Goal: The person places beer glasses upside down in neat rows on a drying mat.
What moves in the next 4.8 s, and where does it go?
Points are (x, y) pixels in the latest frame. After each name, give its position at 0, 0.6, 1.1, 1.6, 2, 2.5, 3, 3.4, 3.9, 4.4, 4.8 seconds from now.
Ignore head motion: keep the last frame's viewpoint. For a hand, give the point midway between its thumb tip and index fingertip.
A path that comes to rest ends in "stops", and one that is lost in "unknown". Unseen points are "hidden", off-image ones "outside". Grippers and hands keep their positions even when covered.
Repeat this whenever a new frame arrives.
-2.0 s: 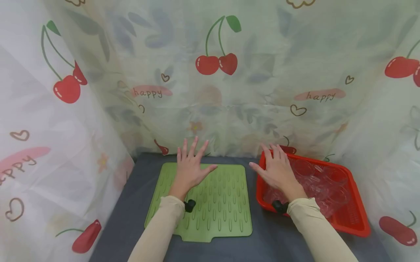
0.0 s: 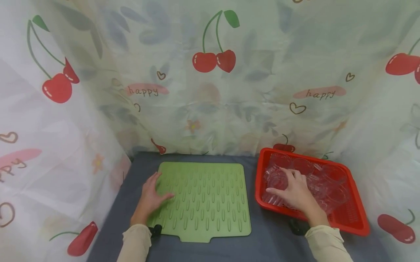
clear ribbed beer glass with handle: (276, 186) (276, 186) (275, 188) (275, 188) (275, 187) (276, 185) (276, 182) (277, 178) (278, 172) (275, 163) (267, 161)
left hand: (169, 180) (168, 187) (168, 190) stops
right hand: (272, 178) (271, 183) (271, 183) (271, 183) (272, 183) (272, 179) (272, 175) (274, 167) (277, 161) (281, 155) (279, 152)

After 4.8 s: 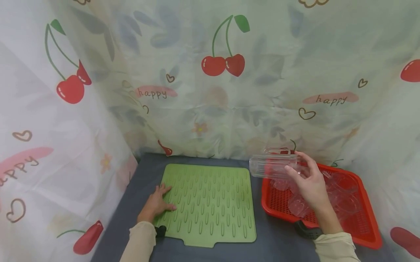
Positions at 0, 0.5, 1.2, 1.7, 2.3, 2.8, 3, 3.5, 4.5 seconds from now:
clear ribbed beer glass with handle: (275, 166) (267, 164) (254, 162) (244, 162) (232, 162) (225, 165) (222, 166) (219, 168) (216, 174)
right hand: (288, 157) (281, 156) (268, 156) (257, 155) (245, 157) (239, 160) (236, 161) (233, 163) (229, 167)

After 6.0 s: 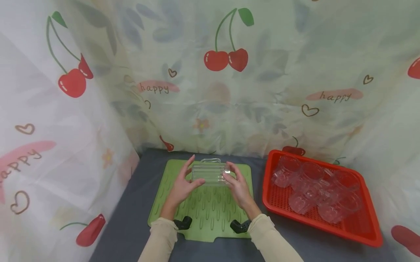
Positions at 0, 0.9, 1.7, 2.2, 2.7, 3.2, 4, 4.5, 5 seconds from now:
clear ribbed beer glass with handle: (211, 173) (209, 173) (208, 173) (207, 173) (203, 172) (197, 169) (186, 162) (181, 160) (178, 163)
left hand: (200, 166) (204, 167) (205, 171) (204, 169) (202, 165) (199, 162) (191, 155) (188, 154) (187, 156)
right hand: (224, 167) (223, 167) (222, 167) (223, 166) (225, 166) (229, 165) (243, 164) (251, 164) (260, 166)

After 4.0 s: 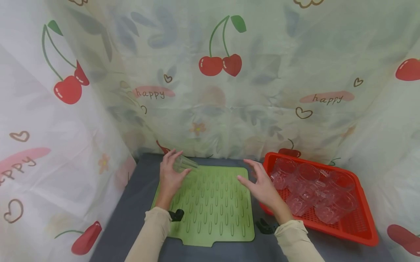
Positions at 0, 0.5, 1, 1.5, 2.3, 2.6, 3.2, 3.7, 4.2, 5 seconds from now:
clear ribbed beer glass with handle: (183, 165) (178, 164) (175, 167) stops
left hand: (188, 159) (185, 158) (184, 160) (184, 160) (183, 158) (182, 159) (182, 159) (183, 158) (181, 157) (169, 165)
right hand: (239, 167) (247, 166) (256, 168) (268, 168) (292, 169) (298, 172) (302, 177) (301, 179) stops

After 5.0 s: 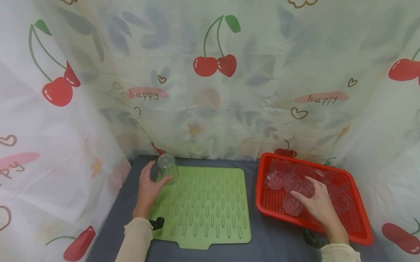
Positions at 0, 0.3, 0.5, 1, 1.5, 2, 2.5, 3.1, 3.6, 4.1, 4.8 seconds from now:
clear ribbed beer glass with handle: (297, 198) (297, 198) (297, 198) (297, 198) (297, 198) (297, 197) (297, 197) (297, 197) (297, 196) (297, 191) (293, 187)
left hand: (165, 167) (163, 176) (163, 182) (164, 190) (169, 196) (172, 199) (169, 201) stops

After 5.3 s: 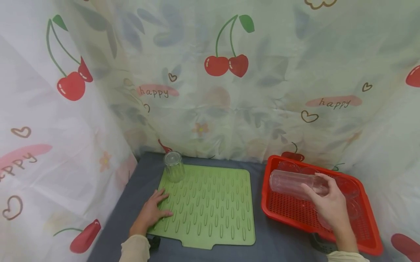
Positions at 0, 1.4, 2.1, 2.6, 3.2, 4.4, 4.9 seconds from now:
clear ribbed beer glass with handle: (298, 185) (280, 175) (265, 177) (255, 179) (246, 181) (231, 184) (227, 186)
left hand: (173, 200) (173, 200) (173, 200) (173, 200) (173, 194) (184, 173) (198, 175)
right hand: (305, 177) (292, 171) (277, 172) (266, 174) (258, 177) (244, 179) (239, 181)

